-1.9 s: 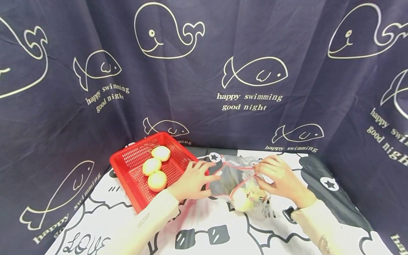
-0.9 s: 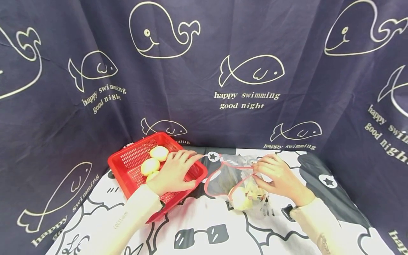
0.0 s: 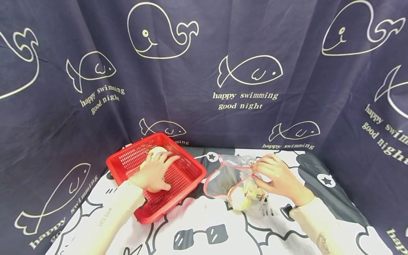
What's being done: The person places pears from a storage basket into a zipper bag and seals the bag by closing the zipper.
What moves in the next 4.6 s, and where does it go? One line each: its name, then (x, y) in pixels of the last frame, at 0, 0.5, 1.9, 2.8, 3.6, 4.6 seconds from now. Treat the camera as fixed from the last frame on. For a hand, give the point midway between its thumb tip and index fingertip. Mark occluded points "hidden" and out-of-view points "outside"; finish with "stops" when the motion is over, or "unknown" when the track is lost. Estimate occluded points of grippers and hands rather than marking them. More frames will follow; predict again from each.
yellow pear: (154, 187) (154, 187) (156, 183) (159, 176) (170, 164) (204, 173)
left hand: (178, 172) (168, 175) (159, 183) (164, 177) (175, 164) (208, 174)

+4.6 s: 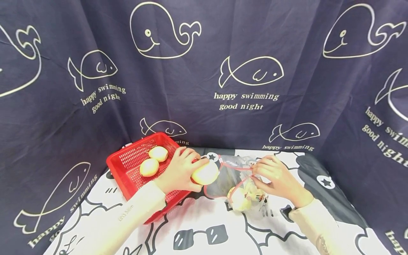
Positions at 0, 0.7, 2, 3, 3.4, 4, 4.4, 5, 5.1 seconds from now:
yellow pear: (205, 173) (220, 185) (227, 196) (227, 196) (229, 191) (231, 193) (229, 191) (225, 188) (224, 188)
left hand: (209, 174) (226, 187) (221, 185) (214, 183) (215, 177) (216, 170) (213, 166) (211, 170) (211, 170)

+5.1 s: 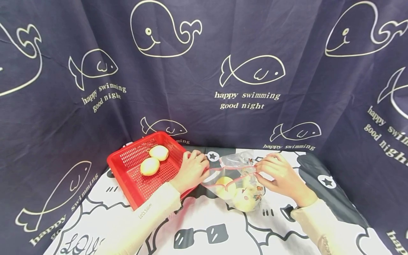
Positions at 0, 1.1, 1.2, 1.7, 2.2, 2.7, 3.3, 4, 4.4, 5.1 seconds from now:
left hand: (211, 170) (210, 173) (209, 173) (208, 175) (205, 172) (189, 157) (169, 156) (160, 164) unknown
right hand: (261, 175) (247, 177) stops

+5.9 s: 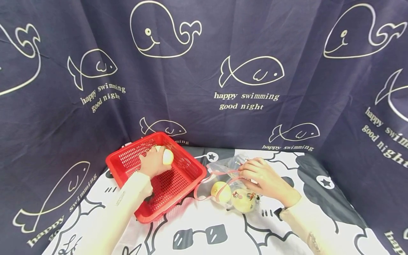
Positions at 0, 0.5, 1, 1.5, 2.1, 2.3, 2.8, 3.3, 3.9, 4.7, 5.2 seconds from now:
yellow pear: (164, 157) (182, 159) (200, 180) (210, 187) (214, 189) (216, 192) (217, 194) (220, 196) (222, 196) stops
left hand: (171, 158) (187, 160) (207, 182) (215, 189) (220, 190) (222, 194) (225, 197) (228, 199) (226, 197) (218, 196) (214, 193)

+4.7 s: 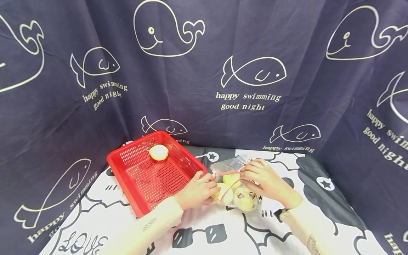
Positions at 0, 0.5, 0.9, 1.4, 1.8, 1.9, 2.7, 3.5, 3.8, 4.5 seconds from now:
left hand: (219, 196) (215, 192) (208, 184) (205, 172) (196, 160) (193, 158) (180, 152) (172, 154) (168, 156) (165, 156)

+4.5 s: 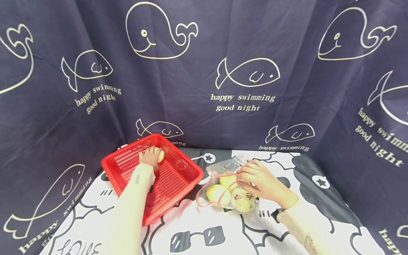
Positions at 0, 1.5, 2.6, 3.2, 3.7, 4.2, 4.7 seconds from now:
yellow pear: (157, 155) (158, 169) (172, 163) (186, 169) (200, 177) (209, 189) (214, 195)
left hand: (161, 158) (165, 170) (179, 165) (192, 169) (205, 180) (217, 193) (220, 199)

